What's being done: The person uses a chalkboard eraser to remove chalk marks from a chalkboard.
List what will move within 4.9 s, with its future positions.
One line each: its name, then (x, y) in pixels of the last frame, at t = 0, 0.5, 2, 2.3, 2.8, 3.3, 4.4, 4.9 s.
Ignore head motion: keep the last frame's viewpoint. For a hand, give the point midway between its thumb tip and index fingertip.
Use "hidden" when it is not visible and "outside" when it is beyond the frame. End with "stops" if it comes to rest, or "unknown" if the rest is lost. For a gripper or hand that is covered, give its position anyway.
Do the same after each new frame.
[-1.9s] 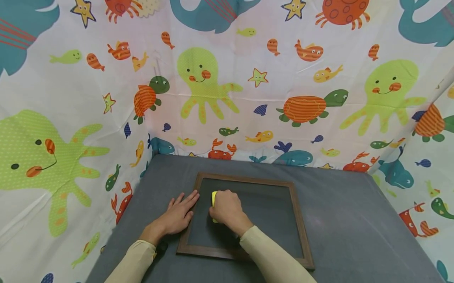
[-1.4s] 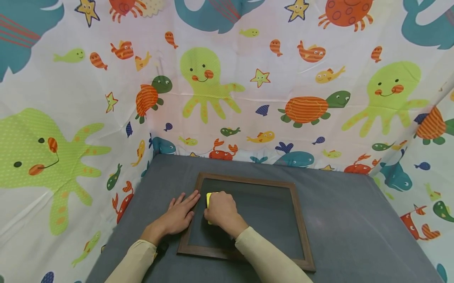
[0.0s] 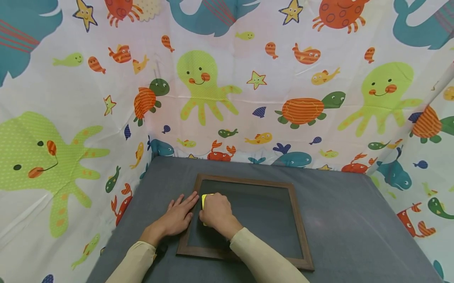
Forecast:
yellow chalkboard eraser: (206, 210) (206, 210) (214, 209) (217, 209) (221, 209) (226, 208) (235, 209) (240, 208)
right hand: (208, 208) (208, 208) (214, 206) (218, 207) (222, 207) (227, 206) (236, 206) (241, 206)

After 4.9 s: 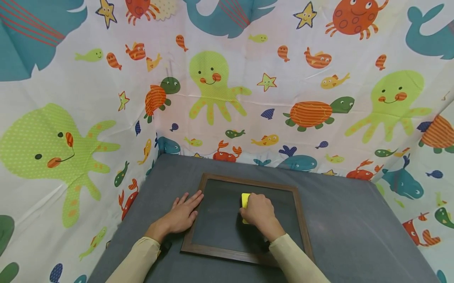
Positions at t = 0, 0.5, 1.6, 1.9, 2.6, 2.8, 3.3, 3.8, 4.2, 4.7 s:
yellow chalkboard eraser: (246, 208) (252, 209) (259, 209) (262, 209) (270, 211) (273, 211) (278, 212) (282, 213) (286, 215) (290, 216)
right hand: (247, 206) (253, 207) (261, 208) (264, 208) (272, 209) (274, 210) (279, 211) (284, 212) (287, 214) (291, 215)

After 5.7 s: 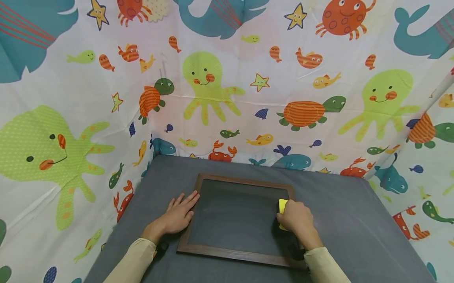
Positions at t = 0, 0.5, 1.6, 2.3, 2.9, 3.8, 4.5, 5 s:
yellow chalkboard eraser: (283, 215) (283, 215) (277, 214) (274, 213) (270, 213) (265, 212) (258, 211) (255, 211)
right hand: (285, 214) (284, 214) (278, 213) (275, 212) (271, 212) (266, 211) (259, 210) (256, 210)

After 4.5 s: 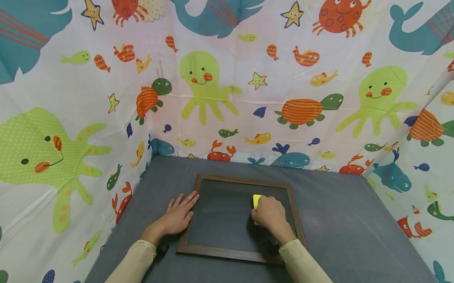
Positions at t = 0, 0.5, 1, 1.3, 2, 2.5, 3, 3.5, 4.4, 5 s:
yellow chalkboard eraser: (258, 210) (255, 210) (251, 209) (249, 209) (245, 209) (242, 209) (238, 209) (235, 208) (227, 208) (223, 208)
right hand: (259, 209) (256, 209) (253, 208) (251, 207) (247, 207) (243, 207) (240, 207) (237, 208) (228, 208) (224, 207)

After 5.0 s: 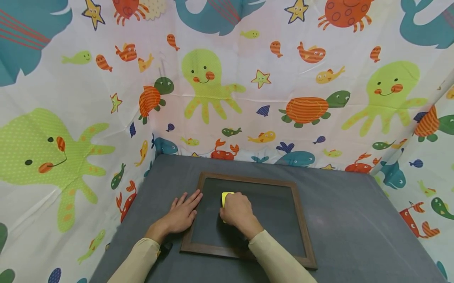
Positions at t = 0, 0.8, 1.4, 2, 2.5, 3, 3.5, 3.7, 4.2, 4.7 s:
yellow chalkboard eraser: (226, 208) (220, 208) (216, 208) (215, 206) (212, 207) (213, 209) (213, 213) (213, 216) (217, 223) (222, 230)
right hand: (227, 206) (221, 207) (217, 207) (217, 209) (218, 210) (218, 212) (216, 214) (215, 216) (218, 222) (224, 228)

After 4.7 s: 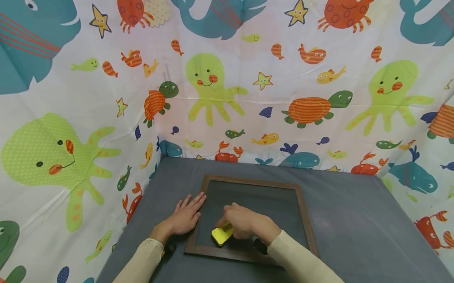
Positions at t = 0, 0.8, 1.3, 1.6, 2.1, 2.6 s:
yellow chalkboard eraser: (226, 231) (239, 225) (271, 190) (296, 187) (323, 200) (329, 219)
right hand: (227, 229) (240, 224) (271, 189) (294, 184) (322, 197) (326, 215)

